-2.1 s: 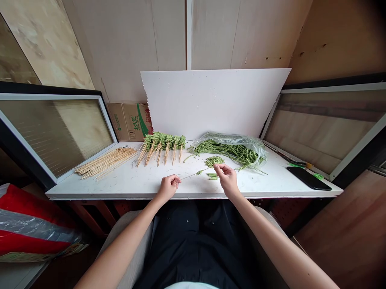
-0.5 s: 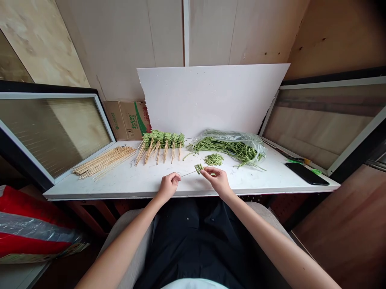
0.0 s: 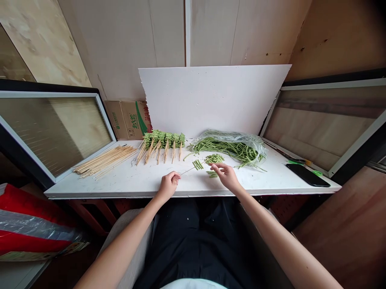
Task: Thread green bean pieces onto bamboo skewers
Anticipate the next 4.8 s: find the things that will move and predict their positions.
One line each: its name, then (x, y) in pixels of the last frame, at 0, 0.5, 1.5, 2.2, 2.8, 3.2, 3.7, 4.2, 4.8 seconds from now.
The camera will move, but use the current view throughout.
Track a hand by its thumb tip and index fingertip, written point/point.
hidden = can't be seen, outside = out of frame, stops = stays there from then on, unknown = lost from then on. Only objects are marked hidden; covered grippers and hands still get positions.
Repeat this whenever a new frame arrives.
right hand: (212, 166)/(209, 167) (215, 172)/(213, 173) (220, 166)/(216, 167) (220, 166)/(217, 166) (219, 166)/(217, 167) (216, 167)/(216, 168) stops

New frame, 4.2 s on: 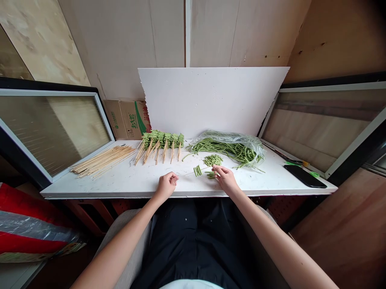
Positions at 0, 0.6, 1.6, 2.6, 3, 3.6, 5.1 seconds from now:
green bean piece: (213, 168) (213, 169) (212, 169) (212, 170) (212, 168) (210, 168) (201, 173)
right hand: (214, 166)/(212, 168) (213, 167)/(213, 170) (213, 168)/(212, 171) (212, 169)/(211, 173) (212, 168)/(211, 168) (210, 168)/(209, 169) (202, 173)/(203, 176)

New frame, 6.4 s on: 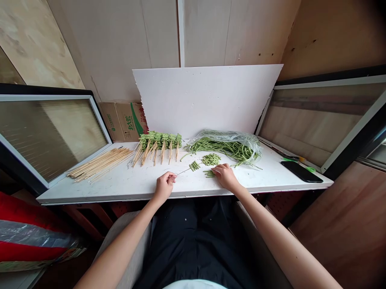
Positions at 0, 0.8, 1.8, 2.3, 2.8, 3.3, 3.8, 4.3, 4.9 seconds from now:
green bean piece: (197, 165) (199, 166) (202, 170) (200, 169) (200, 169) (200, 169) (199, 173) (199, 171) hidden
green bean piece: (212, 170) (213, 166) (212, 167) (213, 167) (211, 168) (210, 167) (201, 172) (201, 170) (201, 167)
right hand: (216, 171)/(211, 170) (213, 165)/(212, 167) (215, 165)/(213, 168) (215, 165)/(212, 168) (212, 166)/(209, 168) (211, 164)/(210, 167) (203, 170)/(204, 174) (201, 172)/(203, 173) (215, 170)/(212, 169)

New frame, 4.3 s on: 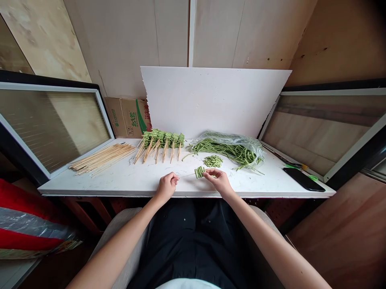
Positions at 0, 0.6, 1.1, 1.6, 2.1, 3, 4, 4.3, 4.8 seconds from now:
right hand: (203, 173)/(205, 174) (217, 172)/(213, 170) (213, 172)/(210, 173) (215, 166)/(212, 167) (217, 168)/(214, 169) (217, 168)/(216, 168) (217, 168)/(215, 170) (215, 166)/(214, 168) (212, 168)/(211, 170)

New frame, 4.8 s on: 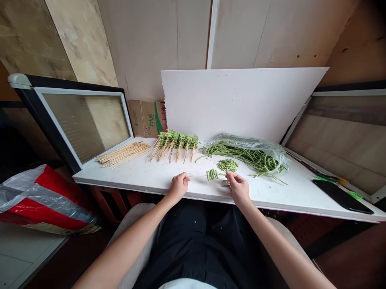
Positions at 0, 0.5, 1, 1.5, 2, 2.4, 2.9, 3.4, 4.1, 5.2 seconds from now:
green bean piece: (227, 174) (227, 173) (227, 172) (226, 173) (219, 174) (219, 171) (214, 163) (218, 169) (218, 171) (219, 172)
green bean piece: hidden hidden hidden hidden hidden hidden (226, 179) (230, 172) stops
right hand: (227, 172)/(225, 174) (227, 171)/(225, 173) (227, 170)/(226, 170) (225, 170)/(225, 172) (219, 173)/(219, 175) (220, 173)/(220, 173) (229, 177)/(225, 177) (230, 171)/(230, 169) stops

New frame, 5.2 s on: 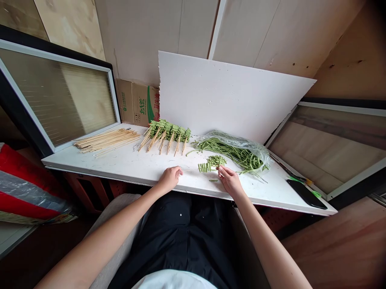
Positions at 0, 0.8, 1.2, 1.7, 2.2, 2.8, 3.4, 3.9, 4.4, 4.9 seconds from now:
green bean piece: (219, 170) (219, 168) (218, 170) (211, 171) (211, 169) (211, 165) stops
right hand: (220, 168)/(218, 167) (220, 167)/(218, 168) (218, 168)/(217, 170) (212, 170)/(212, 174) (212, 171)/(212, 170) (215, 172)/(214, 172) (221, 166)/(218, 166) stops

